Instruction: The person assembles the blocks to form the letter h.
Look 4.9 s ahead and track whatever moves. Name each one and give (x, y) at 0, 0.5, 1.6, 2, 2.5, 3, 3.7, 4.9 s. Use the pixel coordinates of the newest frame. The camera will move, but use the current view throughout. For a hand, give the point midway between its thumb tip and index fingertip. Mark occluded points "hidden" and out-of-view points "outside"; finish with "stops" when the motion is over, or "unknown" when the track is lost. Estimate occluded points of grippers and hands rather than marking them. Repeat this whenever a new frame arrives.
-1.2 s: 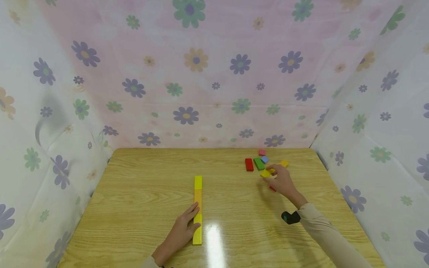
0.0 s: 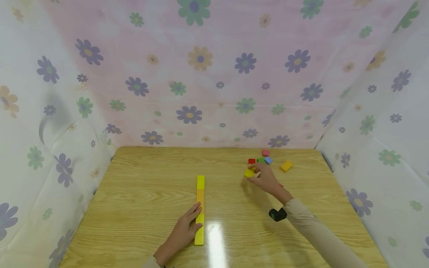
yellow rectangular block: (250, 172) (242, 171) (224, 168) (220, 168) (214, 167) (206, 168) (201, 171) (201, 170)
right hand: (252, 174) (243, 173) (226, 170) (221, 170) (215, 169) (207, 170) (203, 172) (209, 170)

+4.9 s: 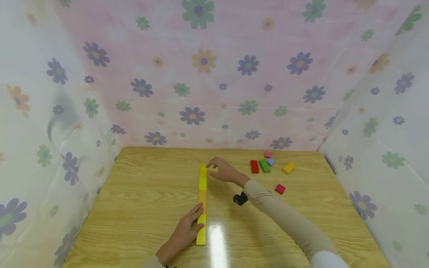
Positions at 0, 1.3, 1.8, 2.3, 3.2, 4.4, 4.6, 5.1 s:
right hand: (212, 171) (235, 174) (244, 174) (257, 175) (271, 177) (286, 171) (289, 170) (291, 168)

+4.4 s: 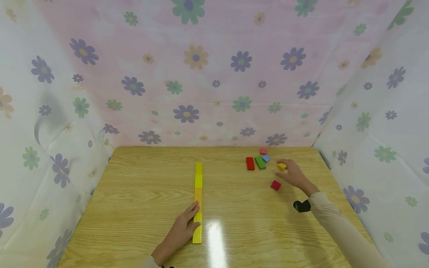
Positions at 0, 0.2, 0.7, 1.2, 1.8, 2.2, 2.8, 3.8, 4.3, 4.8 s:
orange rectangular block: (283, 165) (283, 165) (283, 164) (283, 166) (285, 167) (280, 170) (270, 175) (256, 189) (245, 205) (236, 218)
right hand: (281, 168) (284, 166) (286, 164) (285, 168) (288, 168) (281, 170) (272, 176) (257, 190) (246, 206) (238, 220)

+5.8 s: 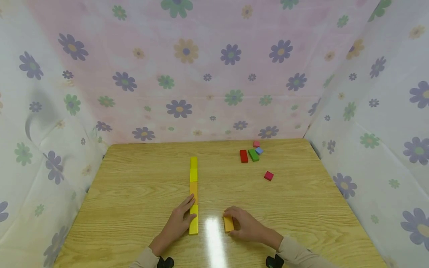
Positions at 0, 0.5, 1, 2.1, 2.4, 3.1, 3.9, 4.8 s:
red rectangular block: (244, 156) (244, 156) (244, 156) (244, 156) (244, 156) (243, 156) (242, 160) (242, 166)
right hand: (229, 225) (229, 226) (229, 225) (243, 174) (244, 167) (246, 157) (245, 160) (245, 168)

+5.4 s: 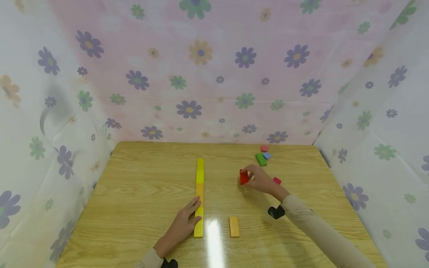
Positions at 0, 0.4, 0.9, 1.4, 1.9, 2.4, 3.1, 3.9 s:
red rectangular block: (243, 177) (240, 184) (236, 191) (235, 197) (234, 201) (232, 207) stops
right hand: (247, 180) (243, 186) (239, 194) (237, 199) (235, 204) (235, 210) (233, 217) (234, 212)

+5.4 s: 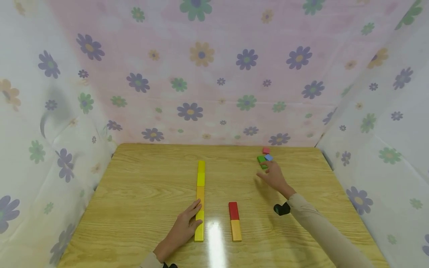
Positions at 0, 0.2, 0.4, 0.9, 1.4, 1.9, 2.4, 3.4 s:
green rectangular block: (262, 162) (262, 162) (262, 162) (264, 162) (261, 164) (252, 169) (241, 176) (220, 186)
right hand: (263, 169) (265, 167) (267, 166) (269, 164) (268, 166) (259, 172) (248, 178) (227, 189)

